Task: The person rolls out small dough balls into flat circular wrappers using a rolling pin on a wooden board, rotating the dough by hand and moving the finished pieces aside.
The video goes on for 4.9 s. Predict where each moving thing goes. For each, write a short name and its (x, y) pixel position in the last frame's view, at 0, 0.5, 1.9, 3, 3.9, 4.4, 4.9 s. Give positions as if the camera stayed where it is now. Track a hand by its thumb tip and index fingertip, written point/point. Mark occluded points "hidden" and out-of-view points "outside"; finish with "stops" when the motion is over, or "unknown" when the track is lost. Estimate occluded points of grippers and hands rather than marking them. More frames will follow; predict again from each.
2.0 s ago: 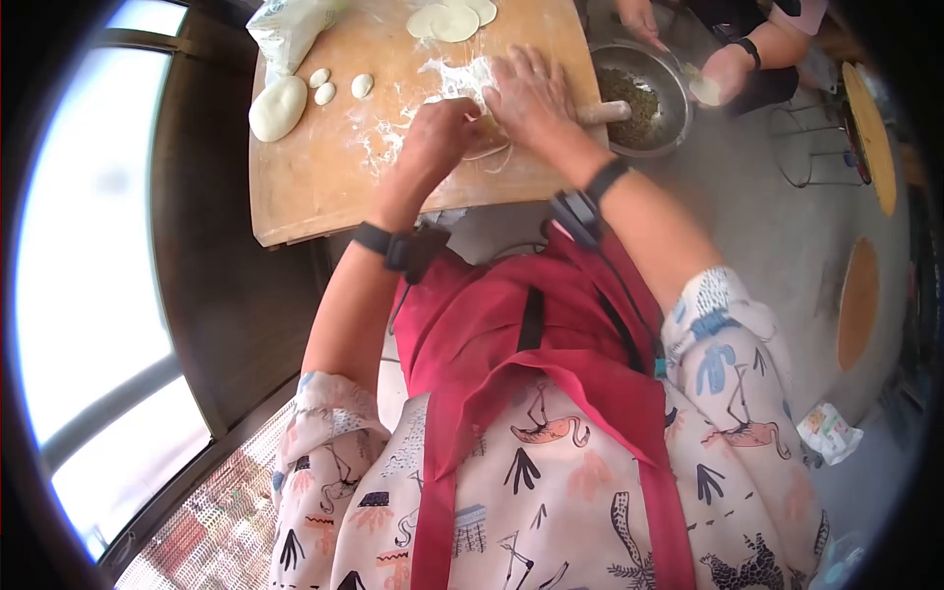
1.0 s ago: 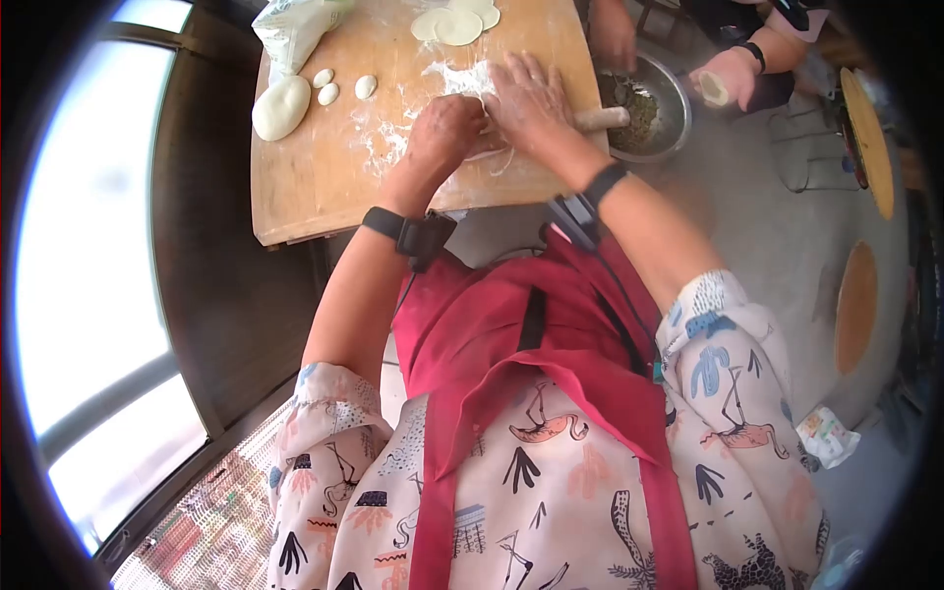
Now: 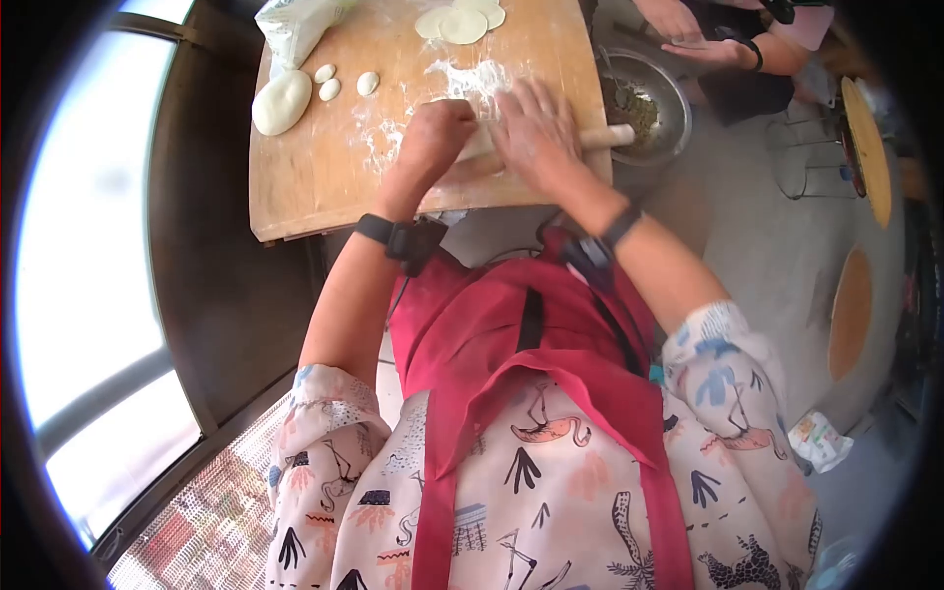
wooden rolling pin: (538, 153) (535, 164) (543, 172) (528, 160) (531, 167) (529, 153) (536, 135)
small piece of white dough: (476, 145) (473, 150) (494, 21) stops
small piece of white dough: (367, 83) (367, 83) (367, 83) (452, 150) (467, 152) (468, 149) (479, 149)
left hand: (472, 123)/(469, 113) (462, 128)/(461, 121) (356, 85)/(359, 79) (448, 140)/(448, 132) (456, 146)/(456, 141) (455, 144)/(458, 142) (465, 133)/(466, 125)
right hand: (497, 126)/(505, 91) (499, 144)/(507, 109) (518, 194)/(512, 164) (498, 136)/(501, 104) (498, 147)/(502, 113) (491, 127)/(496, 96) (484, 101)/(494, 71)

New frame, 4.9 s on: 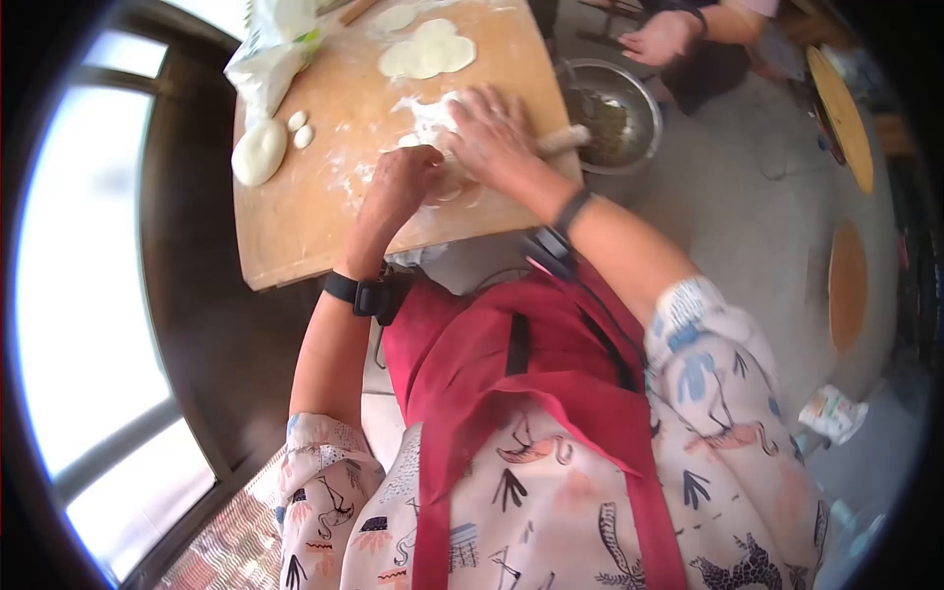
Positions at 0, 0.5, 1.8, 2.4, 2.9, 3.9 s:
wooden rolling pin: (504, 162) (500, 160) (494, 159) (500, 194) (504, 204) (499, 192)
left hand: (435, 169)/(436, 161) (443, 158)/(440, 146) (435, 164)/(439, 155) (433, 168)/(432, 162) (421, 175)/(421, 171) (423, 185)/(425, 178)
right hand: (450, 135)/(457, 103) (449, 130)/(454, 100) (448, 129)/(452, 98) (466, 177)/(470, 143) (473, 194)/(475, 159) (465, 180)/(468, 144)

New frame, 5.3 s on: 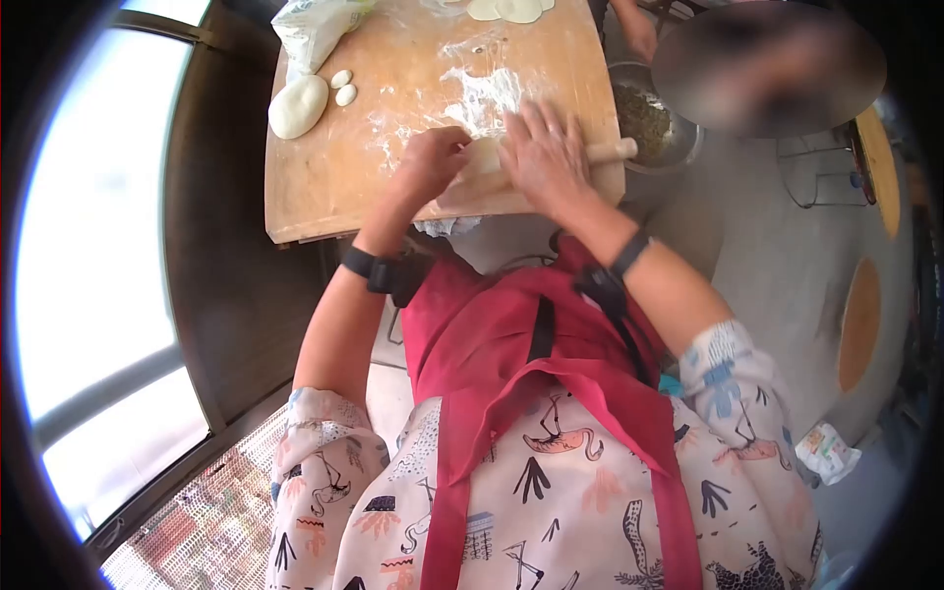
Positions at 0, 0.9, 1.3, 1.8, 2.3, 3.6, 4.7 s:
wooden rolling pin: (540, 170) (537, 186) (541, 179) (536, 185) (538, 181) (550, 138) (556, 172)
small piece of white dough: (481, 156) (479, 76) (477, 26) stops
small piece of white dough: (347, 94) (347, 94) (347, 94) (347, 94) hidden (485, 157) (495, 156)
left hand: (465, 155)/(464, 148) (446, 62)/(442, 62) (409, 84)/(372, 69) (378, 79)/(352, 72) (489, 144)/(464, 90) (485, 138)/(487, 133) (479, 149)/(481, 145)
right hand: (507, 147)/(514, 112) (516, 201)/(521, 145) (517, 198)/(513, 149) (517, 198)/(511, 153) (519, 200)/(512, 158) (516, 104)/(519, 73) (525, 152)/(531, 118)

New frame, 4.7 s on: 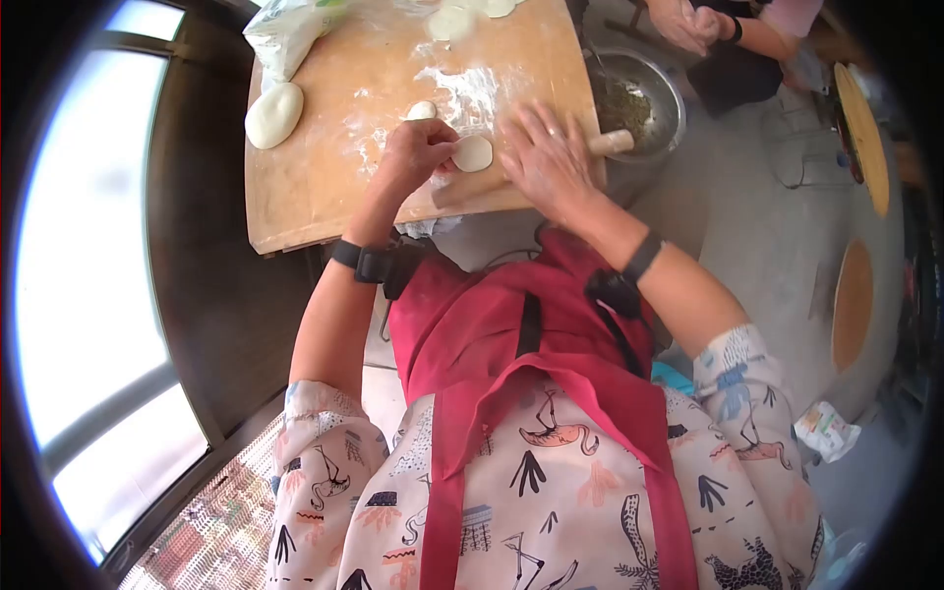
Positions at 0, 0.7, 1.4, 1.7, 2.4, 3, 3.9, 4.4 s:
wooden rolling pin: (534, 167) (530, 144) (529, 134) (532, 168) (529, 151) (530, 169) (529, 168) (531, 151)
left hand: (455, 148)/(457, 143) (468, 131)/(464, 125) (470, 138)/(469, 130) (457, 146)/(459, 141) (471, 133)/(467, 123) (455, 148)/(456, 146) (449, 143)/(453, 141) (456, 145)/(456, 135)
right hand: (502, 148)/(507, 113) (490, 116)/(498, 83) (483, 101)/(491, 68) (503, 155)/(506, 121) (490, 125)/(496, 91) (502, 159)/(506, 121) (499, 163)/(504, 126) (485, 130)/(497, 94)

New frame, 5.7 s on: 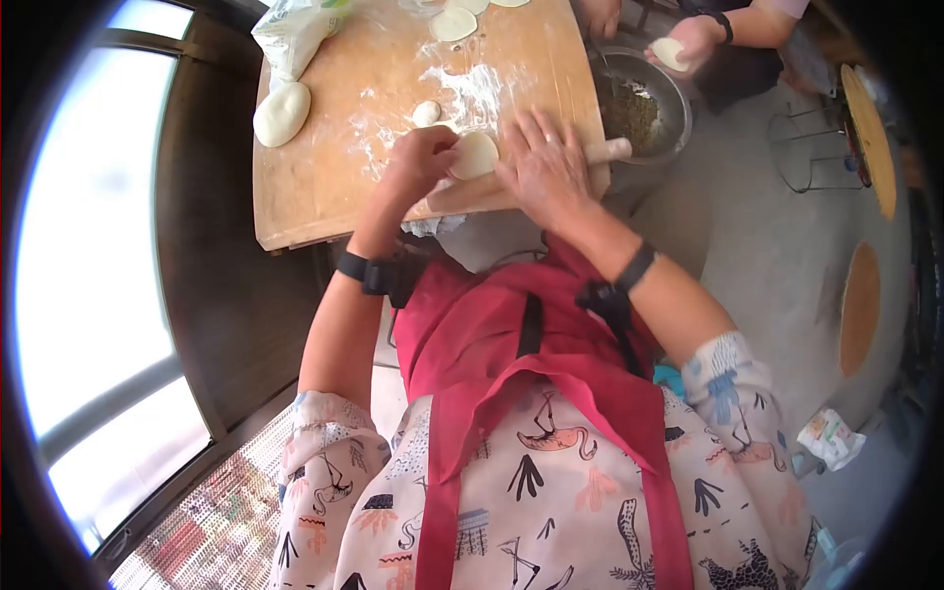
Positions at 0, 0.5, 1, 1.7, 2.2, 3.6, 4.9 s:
wooden rolling pin: (534, 174) (531, 161) (528, 141) (528, 166) (522, 156) (522, 161) (525, 165)
small piece of white dough: (472, 155) (472, 152) (478, 160) (496, 14) stops
small piece of white dough: (426, 114) (426, 114) (426, 114) (427, 116) (453, 147) (464, 155) (466, 152)
left hand: (461, 149)/(461, 143) (460, 143)/(460, 136) (470, 138)/(466, 131) (426, 113)/(421, 110) (445, 139)/(443, 134) (452, 150)/(457, 145) (453, 146)/(457, 139)
right hand: (499, 167)/(511, 127) (490, 141)/(505, 101) (482, 114)/(500, 75) (520, 179)/(516, 151) (497, 136)/(498, 101) (494, 140)/(498, 108) (493, 146)/(498, 111)

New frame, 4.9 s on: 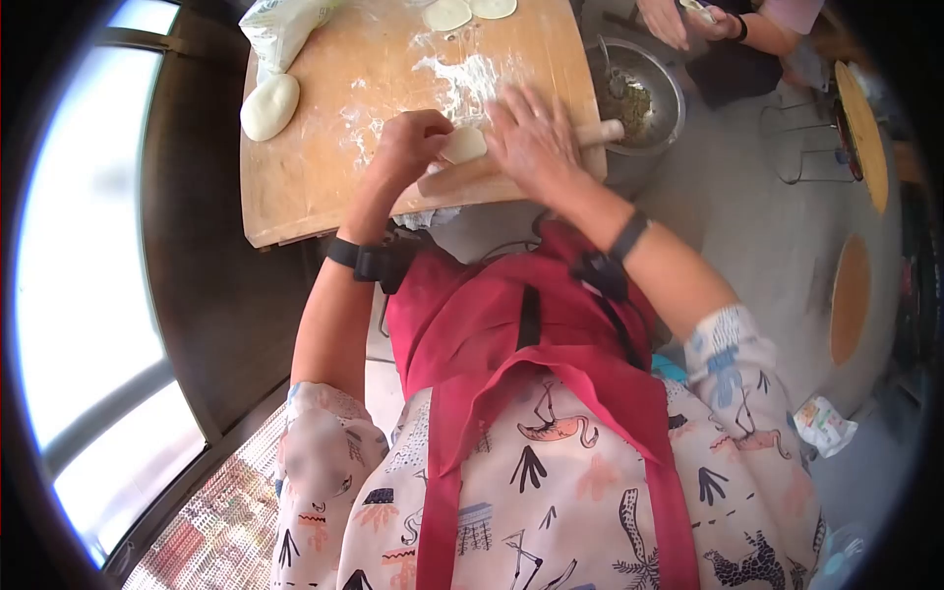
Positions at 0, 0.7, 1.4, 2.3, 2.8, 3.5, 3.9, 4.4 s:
wooden rolling pin: (522, 156) (520, 143) (523, 137) (525, 146) (518, 129) (521, 171) (520, 152) (518, 164)
right hand: (490, 137)/(495, 101) (483, 118)/(490, 83) (480, 108)/(488, 76) (482, 126)/(489, 93) (471, 96)/(479, 63) (491, 160)/(496, 122) (481, 129)/(487, 94) (485, 146)/(493, 113)

